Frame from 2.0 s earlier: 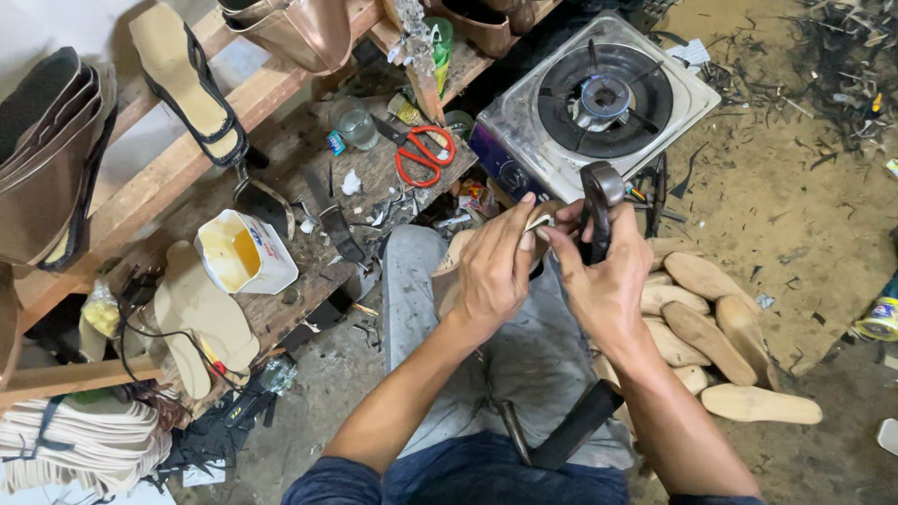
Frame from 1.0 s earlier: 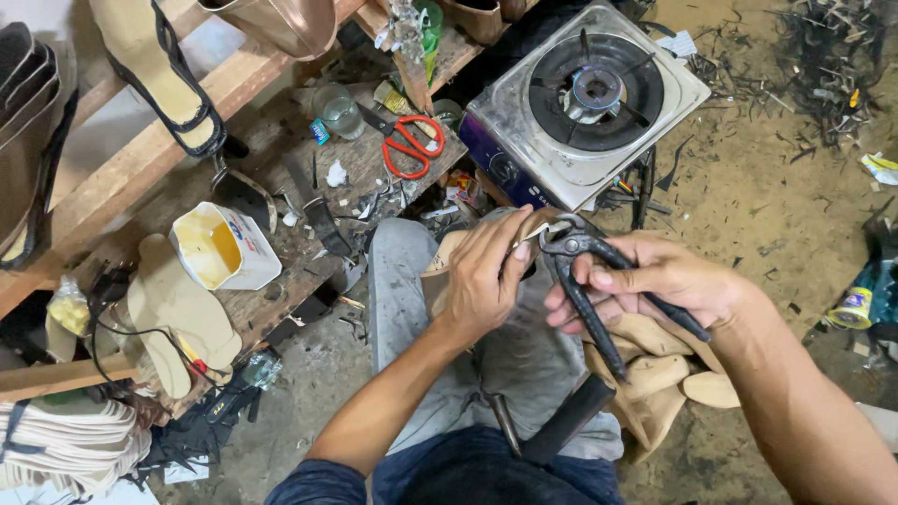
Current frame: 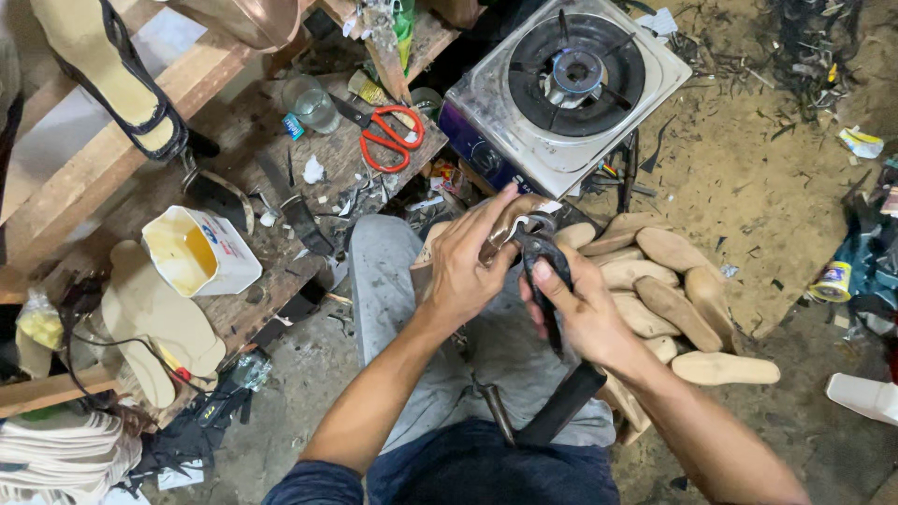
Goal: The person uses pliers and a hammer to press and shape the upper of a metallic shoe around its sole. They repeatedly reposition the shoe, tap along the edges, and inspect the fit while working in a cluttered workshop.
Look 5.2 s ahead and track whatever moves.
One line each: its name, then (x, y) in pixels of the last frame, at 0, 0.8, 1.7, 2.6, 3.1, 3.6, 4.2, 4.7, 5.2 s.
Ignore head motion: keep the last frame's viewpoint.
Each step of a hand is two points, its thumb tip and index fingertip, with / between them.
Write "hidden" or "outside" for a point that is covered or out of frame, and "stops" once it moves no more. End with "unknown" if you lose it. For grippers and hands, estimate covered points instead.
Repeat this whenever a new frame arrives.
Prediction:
metallic bronze shoe on a wooden last: (498, 238) (496, 229) (491, 237) (499, 240) (499, 251) (498, 258) (494, 265) stops
black metal pliers: (544, 267) (542, 239) (524, 231) (529, 226) (540, 225) (547, 226) (551, 229) (553, 234) (555, 244)
left hand: (513, 244)/(510, 183) (516, 226)/(520, 173) (503, 238)/(506, 177) (503, 217)/(510, 187) (506, 218)/(517, 192) (513, 223)/(523, 195) (515, 230)/(525, 202) stops
right hand: (539, 265)/(527, 271) (528, 246)/(538, 250) (559, 255)/(561, 239) (562, 257)/(562, 242) (566, 269)/(567, 247) (566, 270)/(567, 253) (564, 279)/(576, 247) (567, 267)/(568, 250) (553, 273)/(564, 257)

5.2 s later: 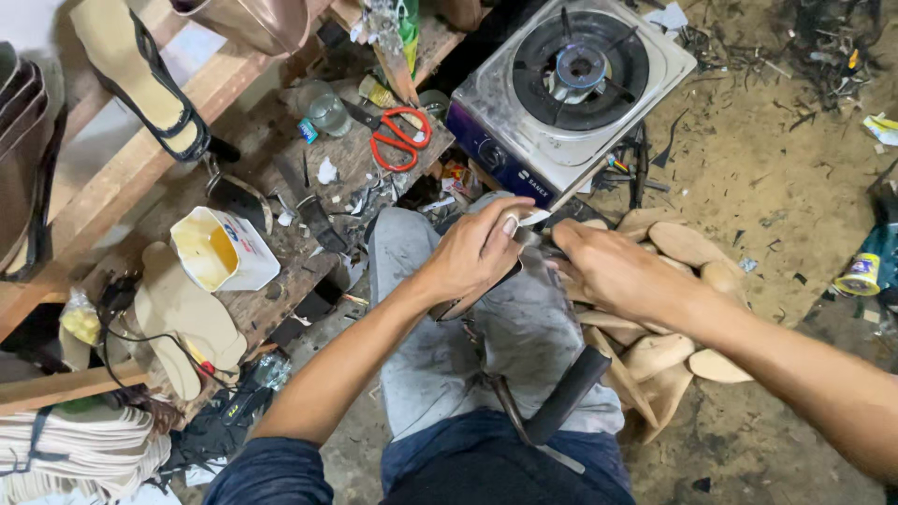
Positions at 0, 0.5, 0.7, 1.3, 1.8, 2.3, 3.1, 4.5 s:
metallic bronze shoe on a wooden last: (498, 262) (493, 271) (488, 276) (483, 276) (487, 284) (490, 295) (499, 299) (502, 310)
black metal pliers: (556, 231) (551, 256) (544, 262) (501, 430) (494, 421) stops
cobbler's hammer with black handle: (556, 405) (556, 405) (556, 405) (556, 405) (639, 375) (516, 260) (558, 280) (564, 295)
left hand: (515, 221)/(530, 200) (509, 233)/(525, 211) (510, 235)/(527, 220) (476, 223)/(493, 197) (478, 233)/(494, 216) (496, 250)/(496, 215) (504, 251)/(498, 215) (448, 211)/(516, 220)
right hand: (558, 264)/(570, 248) (542, 273)/(541, 262) (538, 280)/(549, 266) (590, 421)/(554, 371) (649, 389)/(628, 347) (517, 276)/(527, 262) (539, 285)/(549, 266) (542, 302)/(547, 291)

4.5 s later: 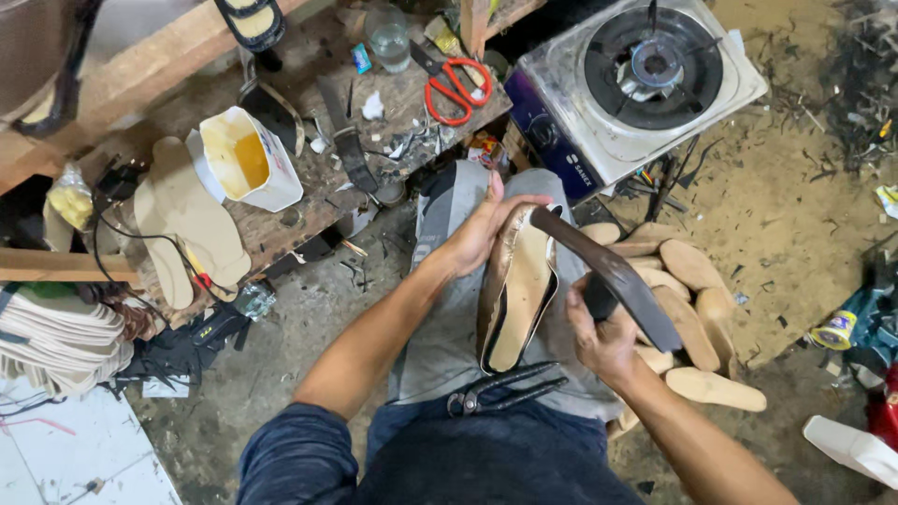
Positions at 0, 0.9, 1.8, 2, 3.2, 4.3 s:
metallic bronze shoe on a wooden last: (519, 288) (517, 294) (514, 293) (515, 293) (526, 224) (484, 142)
cobbler's hammer with black handle: (606, 283) (571, 264) (572, 232) (625, 239) (708, 304) (566, 269)
left hand: (491, 177)/(552, 202) (492, 185)/(548, 206) (535, 248)/(537, 207) (533, 244)/(539, 206) (531, 238)/(533, 195) (496, 144)/(484, 93)
right hand: (566, 288)/(574, 278) (557, 280)/(559, 273) (554, 256)/(573, 246) (581, 246)/(589, 249) (646, 294)/(646, 299) (548, 279)/(553, 262)

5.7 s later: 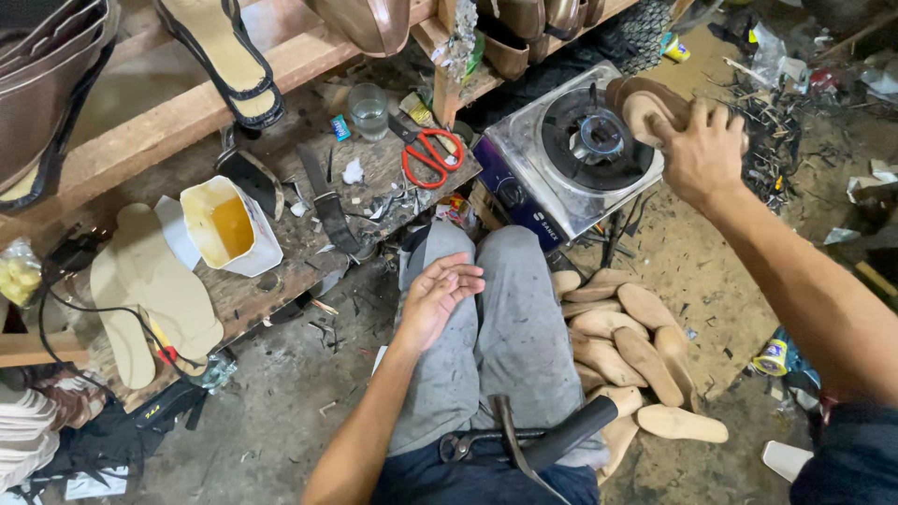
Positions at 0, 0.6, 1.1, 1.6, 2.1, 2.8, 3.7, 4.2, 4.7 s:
metallic bronze shoe on a wooden last: (657, 119) (653, 126) (513, 243) (483, 305) (484, 223) (481, 227) (499, 291) (484, 257) (503, 265)
black metal pliers: (484, 446) (484, 446) (484, 446) (484, 446) (490, 446) (484, 410) (592, 357) (525, 282) (547, 263)
left hand: (456, 272)/(469, 253) (446, 276)/(459, 255) (496, 254)/(489, 227) (432, 259)/(467, 223) (482, 214)/(457, 172) (450, 180)/(443, 148) (499, 312)/(514, 264) (494, 268)/(478, 212) (516, 269)/(516, 231)
right hand: (669, 146)/(649, 113) (642, 136)/(660, 99) (522, 313)/(551, 267) (526, 338)/(519, 303) (517, 452)/(517, 430) (477, 417)/(474, 410) (573, 357)/(535, 351) (511, 309)/(520, 301) (578, 309)/(581, 290)

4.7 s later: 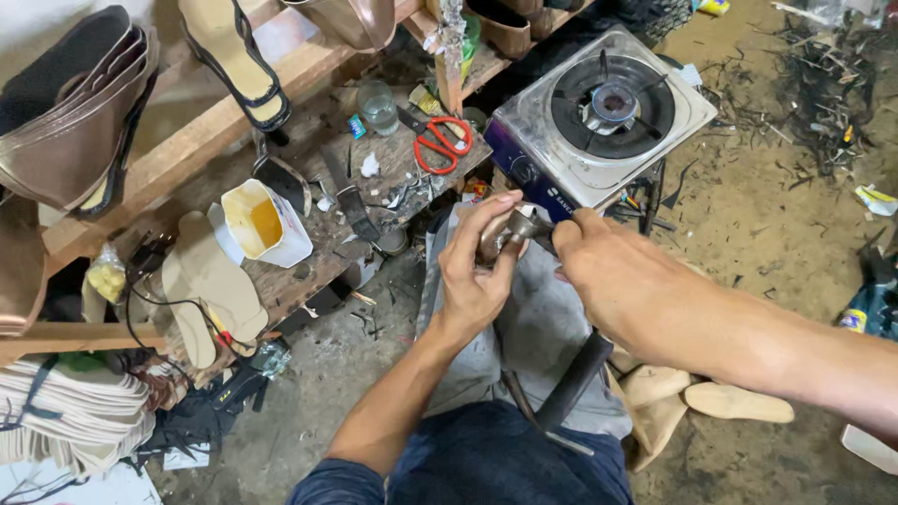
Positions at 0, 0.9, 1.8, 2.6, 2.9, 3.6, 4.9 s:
metallic bronze shoe on a wooden last: (500, 236) (495, 227) (498, 233) (496, 244) (494, 242) (478, 234) (483, 246)
black metal pliers: (536, 229) (522, 230) (525, 249) (519, 261) (515, 261) (529, 272) (499, 276)
left hand: (515, 240)/(506, 201) (513, 229)/(503, 185) (495, 231)/(499, 172) (479, 252)/(487, 183) (480, 250)/(484, 182) (466, 239)/(471, 169) (473, 252)/(473, 200)
right hand: (576, 273)/(578, 254) (557, 273)/(565, 251) (570, 280)/(562, 260) (548, 288)/(551, 269) (552, 292)/(548, 278) (524, 295)/(532, 285) (501, 291)/(511, 260)

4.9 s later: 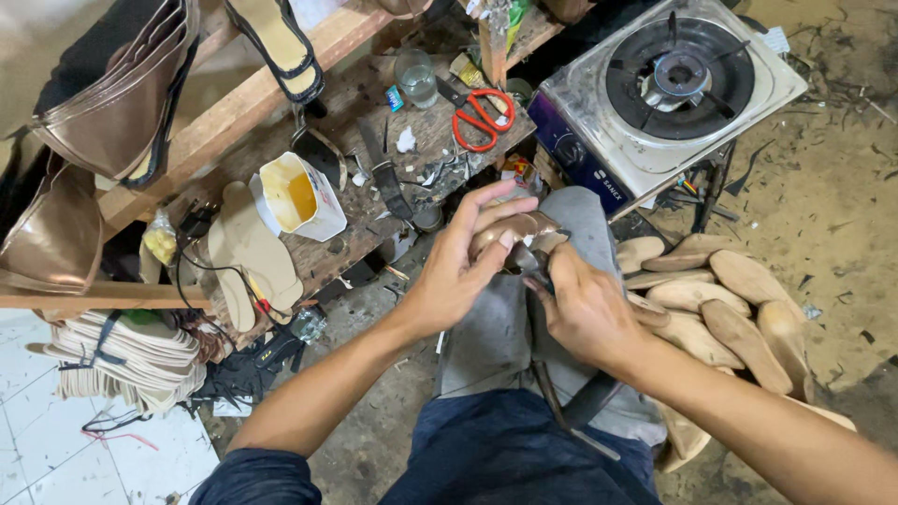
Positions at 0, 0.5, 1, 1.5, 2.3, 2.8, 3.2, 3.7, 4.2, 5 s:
metallic bronze shoe on a wooden last: (516, 233) (522, 238) (522, 239) (516, 238) (508, 241) (496, 231) (534, 282) (541, 277) (541, 283) (543, 294)
black metal pliers: (532, 267) (527, 273) (520, 276) (509, 282) (501, 292) (500, 405) (495, 389) stops
cobbler's hammer with black handle: (586, 403) (586, 403) (586, 403) (586, 403) (586, 403) (586, 403) (606, 420) (647, 297) (615, 275) (633, 316)
left hand: (506, 239)/(509, 183) (504, 244)/(507, 198) (500, 250)/(502, 204) (490, 261)/(491, 213) (471, 270)/(481, 237) (461, 251)/(474, 210) (557, 210)/(560, 219) (526, 173)/(567, 218) (522, 183)/(563, 224) (524, 192)/(565, 227)
right hand: (533, 281)/(546, 249) (541, 295)/(548, 273) (533, 296)/(538, 280) (517, 305)/(530, 292) (499, 312)/(510, 302) (550, 401)/(528, 368) (634, 427)/(611, 392) (603, 303)/(617, 301) (579, 301)/(591, 288) (591, 318)/(600, 296)

